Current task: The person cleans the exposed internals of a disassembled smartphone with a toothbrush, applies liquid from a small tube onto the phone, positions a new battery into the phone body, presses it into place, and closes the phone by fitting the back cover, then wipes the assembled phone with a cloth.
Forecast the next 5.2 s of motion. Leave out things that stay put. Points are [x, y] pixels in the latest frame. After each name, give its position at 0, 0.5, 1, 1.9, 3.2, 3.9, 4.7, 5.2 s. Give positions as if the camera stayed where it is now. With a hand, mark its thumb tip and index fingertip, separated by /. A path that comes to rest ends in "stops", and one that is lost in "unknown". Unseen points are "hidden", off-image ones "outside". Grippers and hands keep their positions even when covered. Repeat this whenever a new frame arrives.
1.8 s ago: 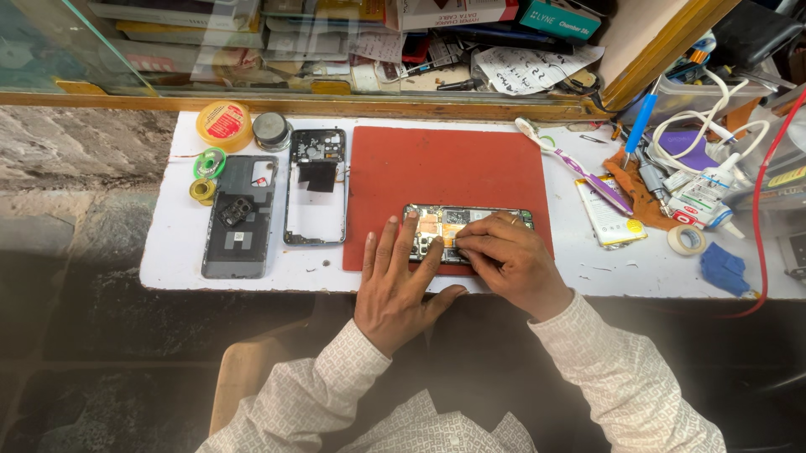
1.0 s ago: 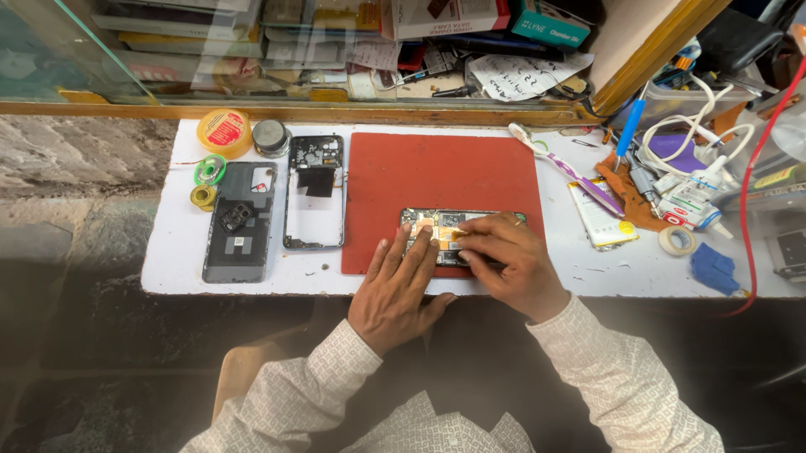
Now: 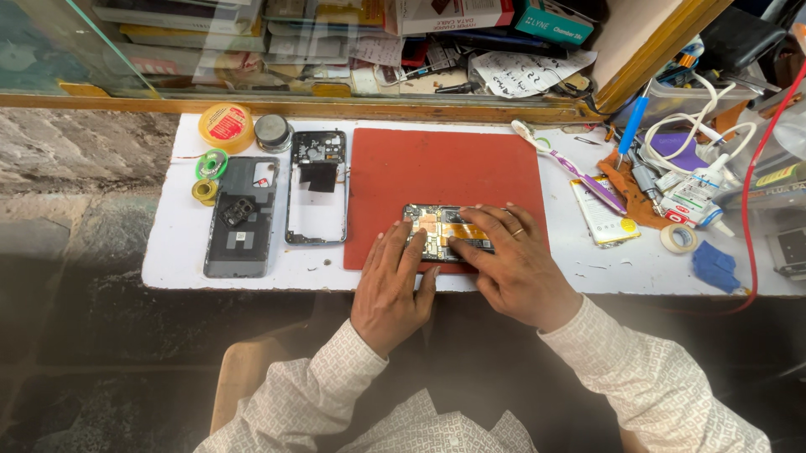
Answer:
purple and white toothbrush: [568, 166] [568, 166] [568, 166] [568, 166] [568, 166] [568, 166] [568, 166] [551, 177]
white glue tube with red label: [689, 208] [689, 208] [689, 208] [689, 208] [672, 183] [681, 192] [635, 206] [635, 206]
small white tube cap: [724, 229] [724, 229] [724, 229] [724, 229] [694, 155] [640, 159] [600, 180] [600, 180]
left hand: [432, 267]/[420, 228] [421, 263]/[417, 234] [419, 271]/[418, 239] [438, 266]/[435, 236] [400, 253]/[400, 243] [478, 269]/[452, 215] [433, 264]/[426, 201] [426, 269]/[417, 211]
right hand: [482, 273]/[455, 245] [441, 261]/[434, 240] [444, 271]/[446, 262] [452, 267]/[448, 254] [648, 201]/[689, 194] [676, 200]/[698, 196] [509, 244]/[497, 216] [558, 204]/[568, 184]

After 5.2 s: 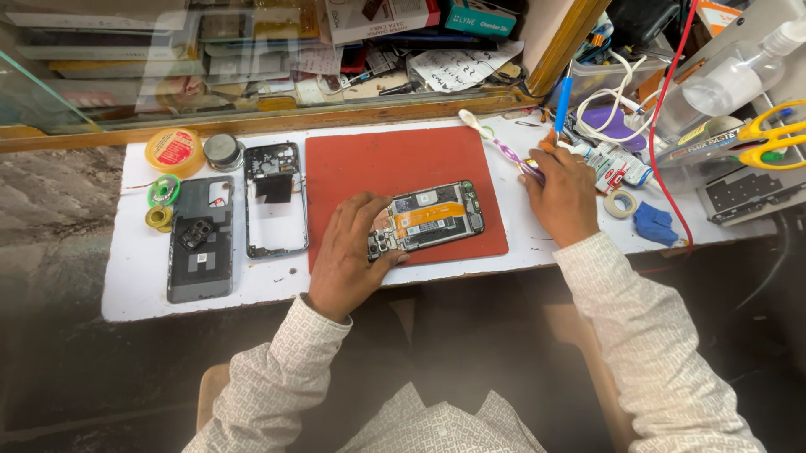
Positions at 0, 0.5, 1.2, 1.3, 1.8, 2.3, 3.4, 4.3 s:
opened smartphone body: [423, 220] [413, 227] [413, 226] [412, 227] [409, 232] [413, 229] [412, 234] [418, 216]
purple and white toothbrush: [513, 155] [441, 233] [473, 221] [532, 212] [428, 262] [474, 286] [490, 276] [607, 164]
left hand: [404, 257]/[386, 199] [394, 266]/[373, 208] [395, 265]/[374, 211] [393, 266]/[371, 211] [389, 271]/[368, 215] [392, 269]/[371, 214] [394, 273]/[375, 219] [398, 245]/[381, 186]
right hand: [523, 178]/[530, 158] [492, 254]/[467, 230] [525, 252]/[497, 223] [567, 239]/[547, 213] [467, 301]/[449, 271] [516, 325]/[494, 294] [516, 315]/[501, 283] [609, 177]/[615, 161]

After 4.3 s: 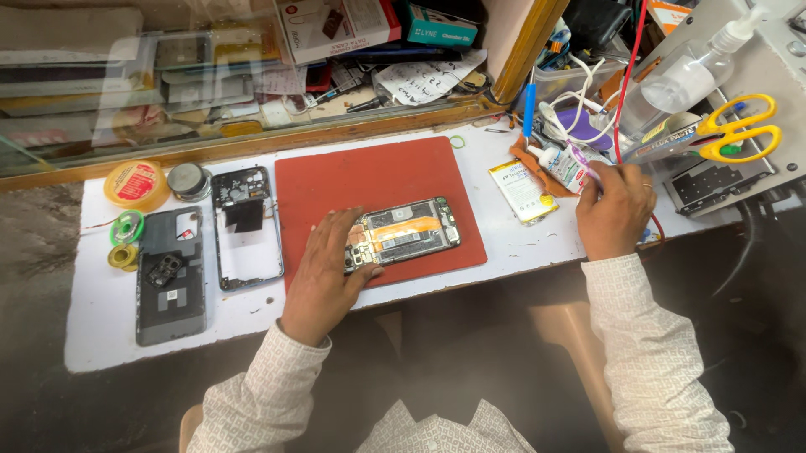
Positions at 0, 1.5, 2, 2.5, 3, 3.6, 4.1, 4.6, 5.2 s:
purple and white toothbrush: [586, 167] [527, 177] stops
white glue tube with red label: [565, 169] [444, 295] [421, 303] [419, 299] [416, 215] [397, 209] [410, 202] [449, 202] [447, 199]
small white tube cap: [534, 151] hidden [377, 310] [385, 312] hidden hidden hidden hidden hidden
left hand: [380, 269]/[357, 209] [398, 320]/[382, 305] [336, 289]/[370, 332] [339, 304]/[364, 329] [371, 316]/[368, 361] [365, 311]/[357, 359] [360, 308]/[356, 345] stops
right hand: [589, 181]/[593, 164] [455, 303]/[448, 268] [432, 318]/[431, 286] [427, 304]/[426, 274] [415, 219]/[420, 200] [395, 210]/[399, 195] [407, 204]/[411, 187] [443, 200]/[452, 187] [443, 200]/[447, 184]

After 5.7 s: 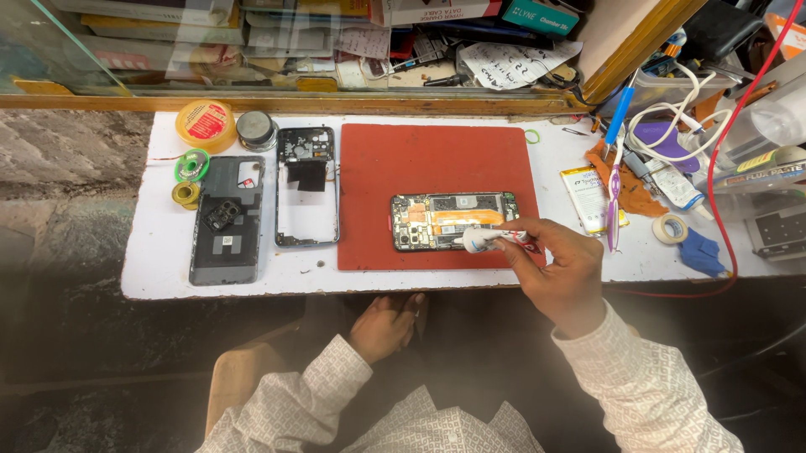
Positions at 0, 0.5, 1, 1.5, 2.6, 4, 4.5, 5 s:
white glue tube with red label: [495, 239] [507, 236] [542, 244] [586, 240] [512, 338] [508, 375] stops
small white tube cap: hidden hidden hidden hidden [501, 308] [508, 286] stops
left hand: [421, 294]/[409, 329] [419, 296]/[410, 327] [422, 298]/[407, 337] [435, 311]/[429, 326] [473, 300]/[465, 313] [482, 316]/[485, 280] stops
right hand: [501, 241]/[508, 222] [515, 238]/[523, 220] [541, 243]/[553, 226] [587, 244]/[606, 224] [501, 317]/[512, 298] [516, 288]/[506, 274] [523, 290]/[509, 276] [522, 291]/[508, 278]

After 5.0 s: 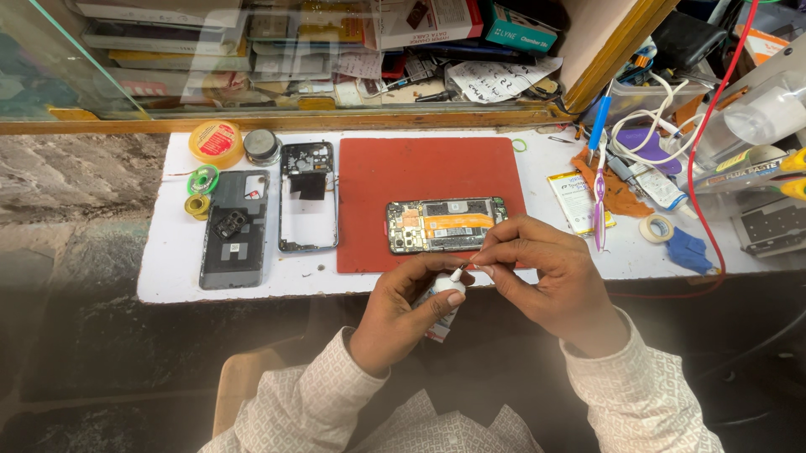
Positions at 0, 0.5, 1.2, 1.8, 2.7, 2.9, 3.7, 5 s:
white glue tube with red label: [445, 306] [444, 308] [440, 302] [522, 219] [551, 163] stops
small white tube cap: [480, 266] [476, 267] [456, 265] [549, 190] [579, 144] stops
phone battery with yellow edges: [578, 203] [578, 203] [578, 203] [578, 200] [579, 196] [578, 193] [576, 193] [452, 251]
left hand: [459, 298]/[463, 266] [463, 304]/[467, 273] [459, 297]/[433, 224] [512, 285]/[475, 214] [420, 248]/[404, 193] [418, 249]/[404, 195] [417, 250]/[401, 202] [433, 256]/[440, 241]
right hand: [492, 270]/[478, 257] [482, 271]/[473, 261] [458, 266]/[458, 248] [552, 188]/[547, 185] [563, 217]/[595, 199] [580, 213]/[600, 196] [601, 210]/[598, 192] [498, 259]/[504, 227]

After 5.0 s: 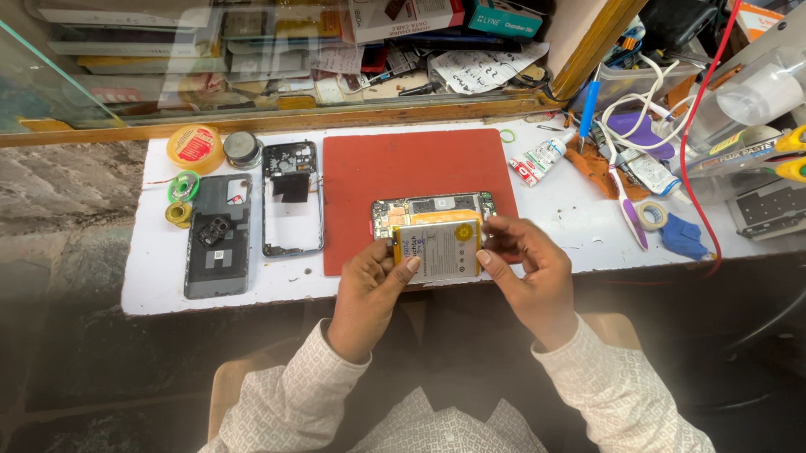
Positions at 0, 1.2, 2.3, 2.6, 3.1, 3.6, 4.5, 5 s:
phone battery with yellow edges: [438, 250] [489, 203] [514, 288] [500, 288] [482, 287] [480, 291] [484, 291] [486, 289]
left hand: [416, 259]/[423, 242] [405, 249]/[395, 228] [418, 252]/[401, 212] [412, 252]/[397, 210] [410, 253]/[398, 217] [409, 258]/[403, 223] [397, 263]/[405, 233] [397, 262]/[404, 231]
right hand: [484, 258]/[488, 225] [509, 200]/[498, 179] [500, 243]/[470, 220] [484, 244]/[454, 217] [462, 248]/[431, 224] [451, 251]/[425, 231] [436, 260]/[452, 257] [442, 259]/[450, 254]

